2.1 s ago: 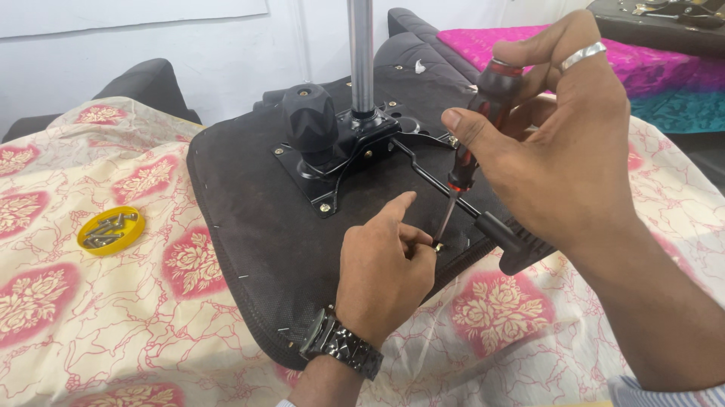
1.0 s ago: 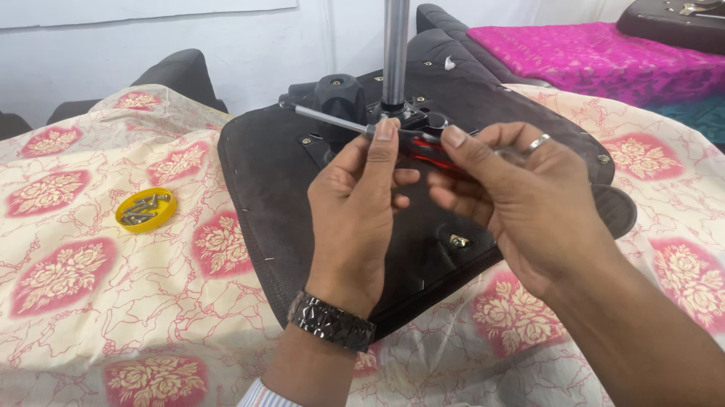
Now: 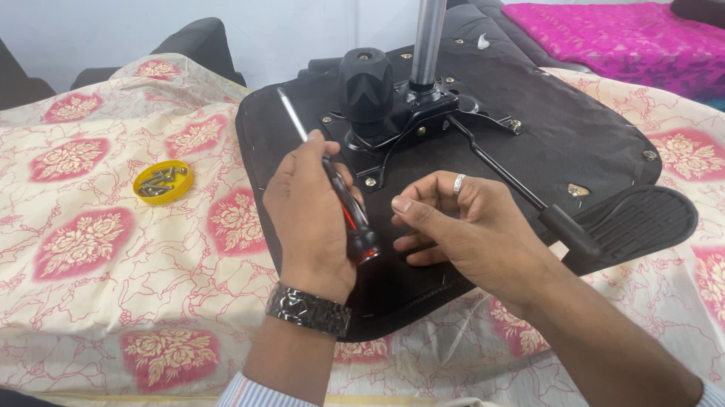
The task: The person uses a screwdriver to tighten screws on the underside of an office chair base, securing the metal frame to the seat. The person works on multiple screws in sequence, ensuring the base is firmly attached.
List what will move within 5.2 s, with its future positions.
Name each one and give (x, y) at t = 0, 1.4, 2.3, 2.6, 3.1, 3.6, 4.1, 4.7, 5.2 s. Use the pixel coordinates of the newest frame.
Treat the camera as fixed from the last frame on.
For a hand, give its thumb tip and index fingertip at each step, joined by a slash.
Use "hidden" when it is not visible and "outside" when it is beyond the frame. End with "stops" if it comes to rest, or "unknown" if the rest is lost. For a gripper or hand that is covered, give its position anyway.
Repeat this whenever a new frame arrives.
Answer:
red and black screwdriver: (330, 173) (416, 177) (376, 166) (387, 143) (443, 110) (455, 65) (411, 78) (369, 82) (356, 80)
left hand: (314, 136)/(337, 153) (431, 162)/(421, 149) (326, 131)/(338, 135) (321, 135)/(320, 145) (402, 171)/(404, 155) (371, 192)/(358, 176) (377, 187)/(350, 163) stops
right hand: (403, 204)/(403, 214) (421, 194)/(404, 183) (393, 195)/(385, 168) (426, 145)/(446, 102) (432, 97)/(515, 15) (454, 66)/outside (387, 74)/outside (350, 46)/(383, 29) (336, 26)/(350, 8)

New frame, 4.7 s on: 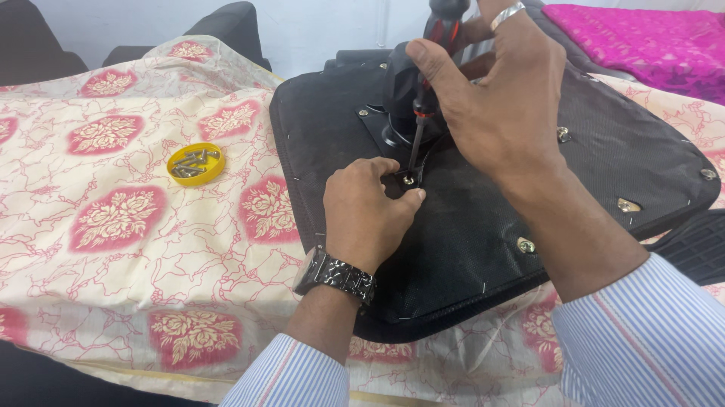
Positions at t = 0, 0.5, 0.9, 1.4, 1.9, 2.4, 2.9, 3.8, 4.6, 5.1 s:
red and black screwdriver: (428, 86) (421, 85) (420, 73) (421, 74) (433, 76) (431, 81) (430, 70) (428, 63) stops
small metal screw: (409, 180) (406, 178) (407, 175) (409, 176) (408, 177) (407, 179) (412, 171) (416, 157) stops
left hand: (420, 192)/(394, 164) (418, 192)/(394, 163) (417, 190)/(394, 162) (418, 188)/(395, 159) (413, 187)/(396, 161) (403, 189)/(395, 164) (415, 177)/(403, 169) (414, 166)/(406, 159) (404, 169)/(404, 158) (408, 165)/(404, 160)
right hand: (415, 49)/(449, 33) (410, 28)/(424, 11) (412, 13)/outside (423, 31)/outside (440, 6)/outside (410, 32)/outside (417, 22)/outside (406, 27)/outside (423, 21)/outside (419, 14)/outside

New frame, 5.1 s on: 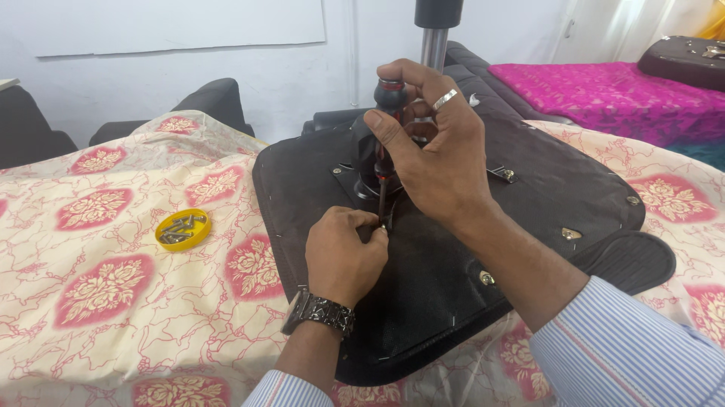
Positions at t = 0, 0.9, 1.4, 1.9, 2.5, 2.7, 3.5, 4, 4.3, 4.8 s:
red and black screwdriver: (386, 151) (390, 145) (380, 147) (382, 130) (407, 130) (395, 120) (384, 105) (362, 111) (367, 103) (381, 107)
small metal screw: (382, 227) (385, 224) (380, 222) (389, 208) (397, 208) (397, 205) (384, 191) (374, 194) (380, 189) (380, 191)
left hand: (379, 227)/(375, 222) (384, 225)/(379, 220) (378, 225)/(373, 219) (383, 219)/(373, 208) (389, 215)/(380, 208) (390, 215)/(382, 208) (383, 204)/(377, 194) (375, 208)/(368, 198) stops
right hand: (371, 115)/(383, 68) (390, 107)/(390, 60) (375, 111)/(369, 66) (379, 107)/(362, 49) (401, 107)/(407, 50) (375, 110)/(385, 47) (374, 70)/(383, 21) (360, 74)/(355, 37) (350, 74)/(353, 30) (373, 70)/(381, 30)

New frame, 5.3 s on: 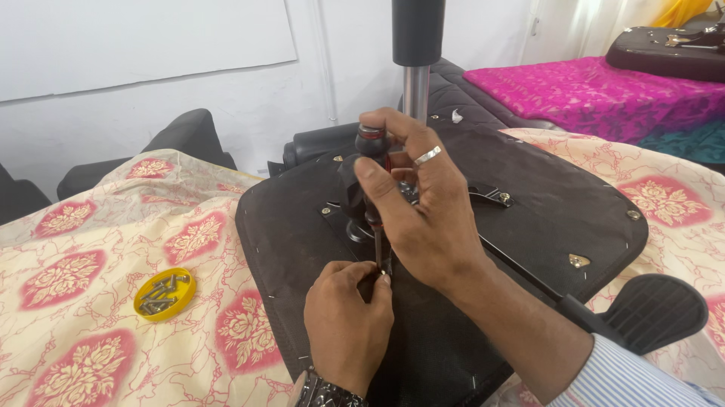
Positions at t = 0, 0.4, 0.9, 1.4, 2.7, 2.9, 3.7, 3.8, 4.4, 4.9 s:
red and black screwdriver: (374, 198) (366, 193) (365, 192) (367, 196) (359, 196) (361, 199) (360, 202) (362, 201) (373, 199) (372, 199)
small metal screw: (383, 272) (376, 269) (370, 271) stops
right hand: (360, 163)/(366, 115) (350, 165)/(359, 120) (362, 159)/(366, 117) (346, 163)/(359, 118) (358, 162)/(355, 120) (334, 176)/(349, 121) (342, 177)/(354, 126) (348, 173)/(353, 125) (353, 163)/(367, 119) (356, 165)/(368, 121)

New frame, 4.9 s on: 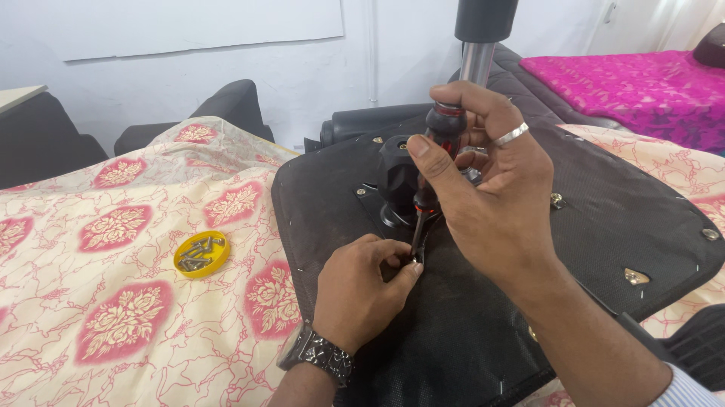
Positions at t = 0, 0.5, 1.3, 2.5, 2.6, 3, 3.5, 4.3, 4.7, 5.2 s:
red and black screwdriver: (431, 181) (424, 181) (413, 179) (422, 177) (424, 178) (417, 181) stops
right hand: (418, 143)/(437, 94) (414, 144)/(427, 95) (415, 140)/(419, 98) (421, 130)/(430, 87) (427, 133)/(432, 87) (408, 141)/(411, 97) (389, 153)/(399, 101) (399, 148)/(421, 92) (394, 155)/(408, 99) (413, 136)/(414, 87)

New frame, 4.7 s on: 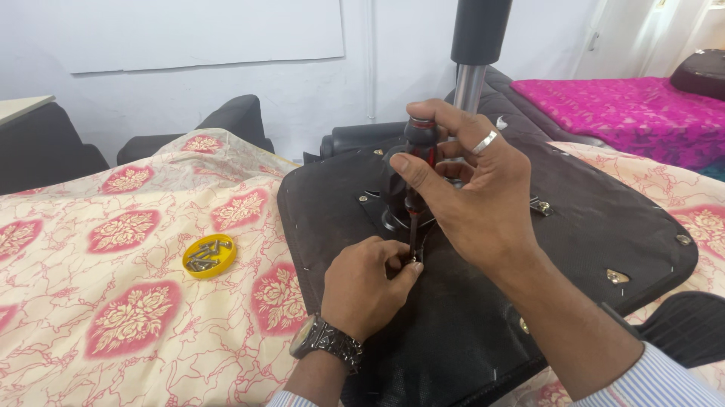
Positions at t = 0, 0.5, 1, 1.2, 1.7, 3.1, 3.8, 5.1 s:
red and black screwdriver: (416, 188) (417, 186) (409, 191) (408, 191) (400, 188) (424, 182) stops
left hand: (417, 267)/(409, 253) (414, 267)/(407, 254) (418, 265)/(411, 255) (412, 267)/(407, 258) (414, 267)/(409, 257) (415, 267)/(407, 256) (414, 266)/(405, 256) (417, 266)/(412, 233)
right hand: (399, 161)/(412, 111) (416, 144)/(418, 100) (404, 163)/(414, 121) (387, 156)/(408, 106) (401, 161)/(397, 117) (414, 143)/(433, 94) stops

